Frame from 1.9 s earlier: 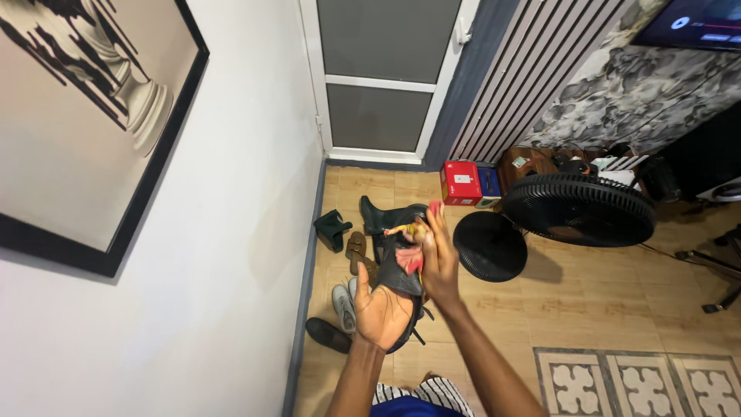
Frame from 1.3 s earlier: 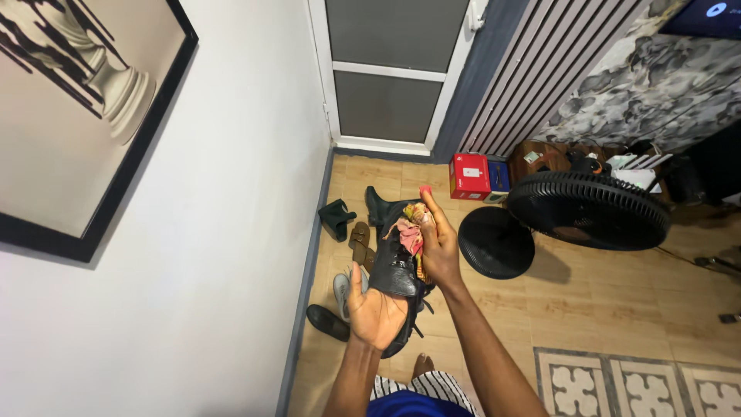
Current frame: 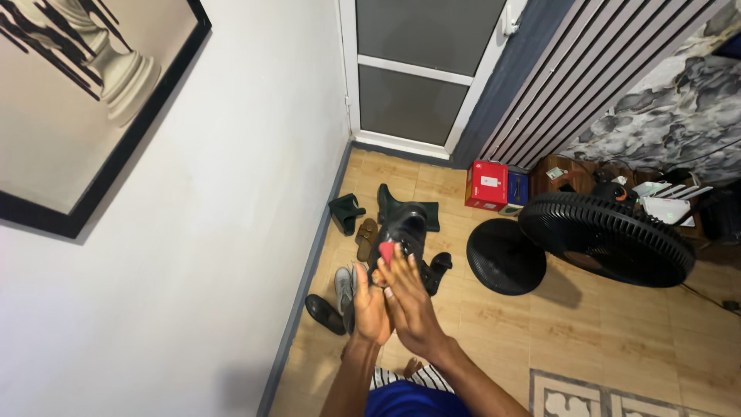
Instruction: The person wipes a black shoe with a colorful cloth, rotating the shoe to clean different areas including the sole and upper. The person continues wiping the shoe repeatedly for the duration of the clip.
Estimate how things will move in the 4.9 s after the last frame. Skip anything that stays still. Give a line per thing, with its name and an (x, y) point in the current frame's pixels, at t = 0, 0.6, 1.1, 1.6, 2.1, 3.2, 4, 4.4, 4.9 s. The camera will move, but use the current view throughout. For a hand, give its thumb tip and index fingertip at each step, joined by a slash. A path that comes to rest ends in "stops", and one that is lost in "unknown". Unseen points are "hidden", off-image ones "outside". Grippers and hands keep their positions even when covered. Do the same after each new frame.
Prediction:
black lace-up shoe: (397, 241) (395, 245) (399, 246) (394, 239) (399, 235) (394, 243) (375, 235) stops
red and yellow patterned cloth: (387, 254) (383, 268) (409, 274) (391, 269) (399, 259) (402, 272) (403, 283) (398, 283) (412, 276)
left hand: (355, 266)/(400, 249) (343, 260)/(396, 247) (352, 262)/(410, 249) (337, 263)/(394, 250) (349, 265)/(398, 278) (333, 264)/(397, 243) (310, 256)/(369, 232) (339, 258)/(362, 233) (388, 281)/(390, 270)
right hand: (395, 279)/(387, 251) (389, 301)/(382, 274) (423, 264)/(419, 253) (390, 285)/(390, 267) (401, 275)/(398, 261) (406, 273)/(403, 261) (413, 285)/(409, 271) (388, 301)/(400, 265) (412, 292)/(417, 269)

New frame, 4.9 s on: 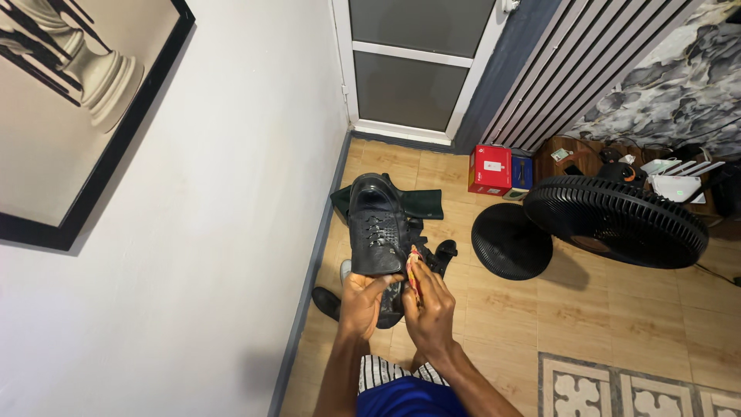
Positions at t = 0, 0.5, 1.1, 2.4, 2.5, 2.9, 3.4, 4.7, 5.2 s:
black lace-up shoe: (377, 234) (368, 241) (364, 243) (365, 237) (364, 238) (364, 240) (384, 250) (372, 247) (368, 242)
red and yellow patterned cloth: (412, 272) (403, 285) (402, 280) (395, 274) (398, 276) (392, 252) (412, 229) (397, 286) (397, 291)
left hand: (388, 278)/(391, 266) (375, 267)/(373, 256) (374, 263)/(366, 251) (366, 277)/(371, 249) (359, 274)/(364, 244) (355, 277)/(363, 253) (367, 283)/(384, 267) (326, 261)/(363, 241) (318, 273)/(359, 244)
right hand: (413, 288)/(417, 265) (397, 301)/(404, 274) (403, 283)/(401, 266) (401, 283)/(403, 255) (402, 278)/(406, 249) (399, 258)/(396, 240) (422, 222)/(422, 208) (408, 273)/(411, 260) (382, 300)/(404, 263)

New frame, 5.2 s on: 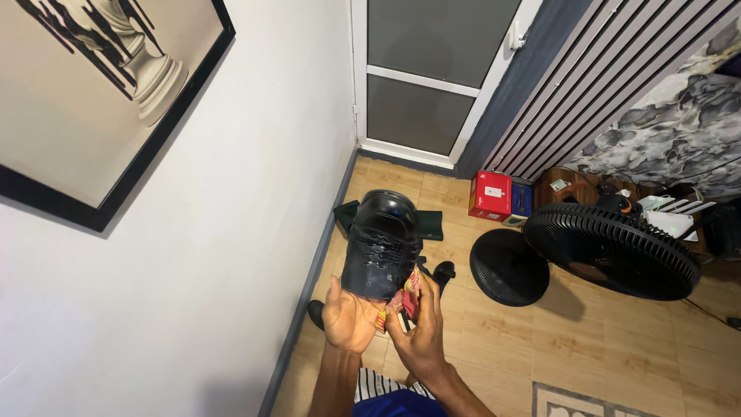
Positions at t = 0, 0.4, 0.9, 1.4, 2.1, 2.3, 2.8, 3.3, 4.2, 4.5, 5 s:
black lace-up shoe: (380, 249) (393, 263) (380, 277) (364, 300) (368, 314) (365, 316) (368, 319) (369, 316) (377, 316) (389, 279) (428, 251)
red and yellow patterned cloth: (405, 299) (404, 307) (398, 321) (465, 269) (410, 266) (397, 284) (403, 290) (398, 301) (387, 288) (455, 260) (394, 315)
left hand: (330, 275)/(371, 251) (354, 296)/(382, 257) (328, 300)/(367, 266) (399, 305)/(384, 278) (422, 314)/(413, 279) (428, 318)/(404, 274) (426, 353)/(424, 289) (388, 325)/(384, 283) (422, 321)/(407, 270) (344, 281)/(390, 262) (352, 276)/(401, 262)
right hand: (390, 307)/(414, 271) (383, 308)/(393, 281) (371, 330)/(372, 306) (457, 275)/(462, 250) (415, 288)/(406, 274) (412, 293)/(407, 284) (423, 302)/(405, 296) (410, 306)/(400, 302) (413, 277)/(416, 269) (471, 243)/(470, 238) (397, 290)/(390, 272)

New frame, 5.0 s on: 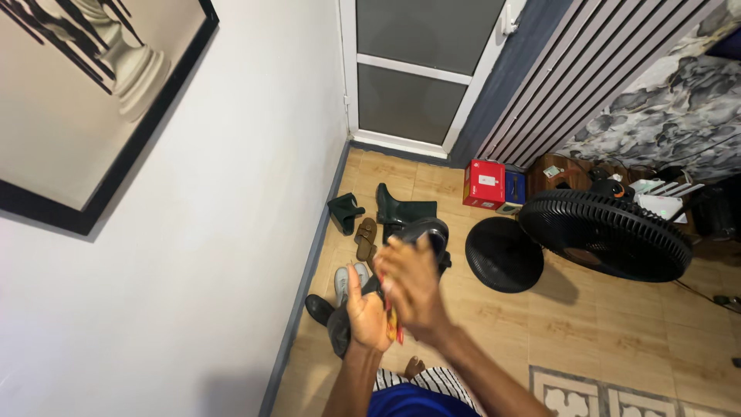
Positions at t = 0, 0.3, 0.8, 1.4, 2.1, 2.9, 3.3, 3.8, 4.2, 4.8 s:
black lace-up shoe: (423, 241) (389, 278) (375, 284) (373, 284) (381, 265) (386, 264) (390, 265) (400, 250) (382, 261) (390, 253)
red and yellow patterned cloth: (390, 307) (404, 265) (379, 266) (376, 258) (391, 307) (404, 322) (456, 289) (403, 276) (397, 287) (399, 290)
left hand: (346, 269)/(396, 253) (358, 276)/(398, 255) (348, 267)/(389, 249) (345, 274)/(393, 253) (328, 271)/(388, 251) (323, 269)/(382, 251) (325, 268)/(373, 246) (337, 266)/(373, 247) (331, 266)/(383, 246) (336, 270)/(379, 249)
right hand: (392, 281)/(384, 264) (405, 247)/(393, 230) (382, 260)/(369, 242) (388, 251)/(379, 227) (392, 285)/(392, 251) (423, 288)/(416, 270) (472, 255)/(473, 248) (400, 294)/(396, 274) (409, 289)/(410, 278) (418, 299)/(415, 260)

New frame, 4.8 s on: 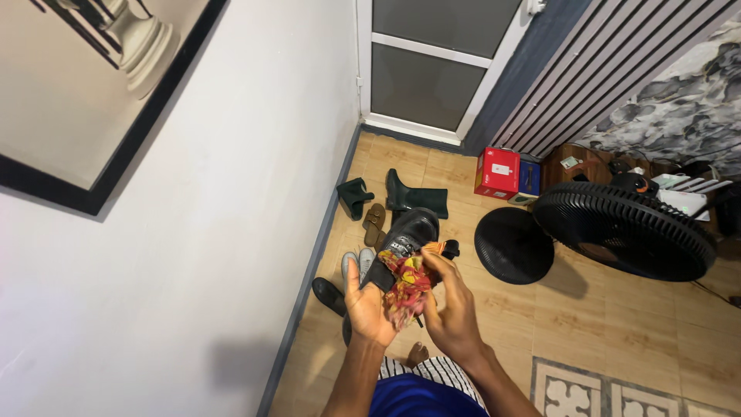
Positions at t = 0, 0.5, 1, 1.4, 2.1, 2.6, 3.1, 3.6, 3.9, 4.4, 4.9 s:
black lace-up shoe: (401, 247) (394, 242) (386, 242) (409, 268) (404, 264) (419, 238) (385, 272) (417, 236) (418, 234) (404, 270) (416, 244)
red and yellow patterned cloth: (409, 285) (407, 270) (406, 267) (452, 215) (415, 271) (395, 275) (387, 257) (382, 282) (381, 286) (437, 234) (376, 276)
left hand: (345, 262)/(389, 242) (342, 271)/(397, 252) (332, 269)/(386, 248) (361, 269)/(410, 250) (358, 263)/(410, 245) (360, 267)/(411, 253) (358, 268)/(404, 250) (359, 274)/(403, 256) (358, 268)/(401, 247) (353, 266)/(411, 246) (347, 268)/(390, 247)
right hand: (427, 295)/(427, 256) (382, 293)/(374, 258) (443, 254)/(417, 253) (495, 193)/(477, 189) (436, 235)/(431, 219) (403, 277)/(394, 248) (391, 276)/(378, 255) (388, 275)/(372, 258) (390, 276)/(375, 258) (446, 221)/(439, 193) (394, 282)/(378, 254)

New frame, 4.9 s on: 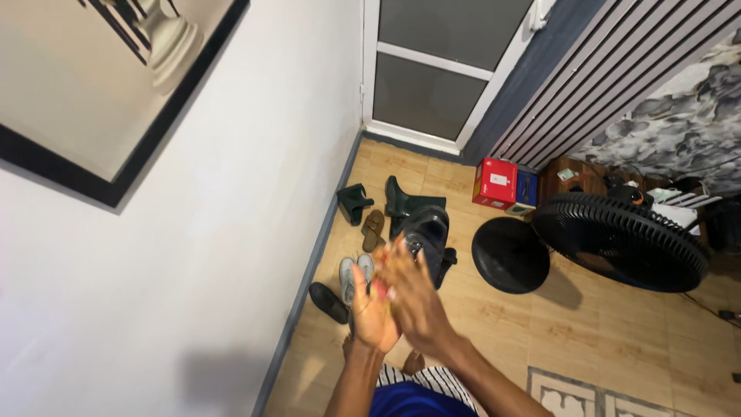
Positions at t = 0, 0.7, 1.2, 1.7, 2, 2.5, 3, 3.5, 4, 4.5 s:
black lace-up shoe: (420, 243) (410, 271) (405, 269) (384, 258) (395, 238) (388, 275) (408, 254) (444, 241) (455, 242) (429, 235)
red and yellow patterned cloth: (381, 273) (425, 224) (421, 222) (405, 209) (360, 226) (383, 241) (436, 249) (449, 288) (477, 304) (462, 293)
left hand: (351, 265)/(394, 245) (372, 270)/(427, 251) (366, 272)/(418, 253) (346, 264)/(395, 248) (334, 273)/(372, 256) (345, 277)/(400, 266) (344, 257)/(410, 246) (377, 254)/(436, 236) (437, 273)/(446, 253) (436, 287)/(431, 253)
right hand: (399, 280)/(383, 252) (428, 227)/(421, 205) (430, 230)/(417, 215) (410, 225)/(405, 204) (347, 262)/(340, 252) (386, 222)/(389, 228) (442, 254)/(445, 233) (463, 280)/(477, 258) (473, 309)/(489, 275) (457, 298)/(465, 266)

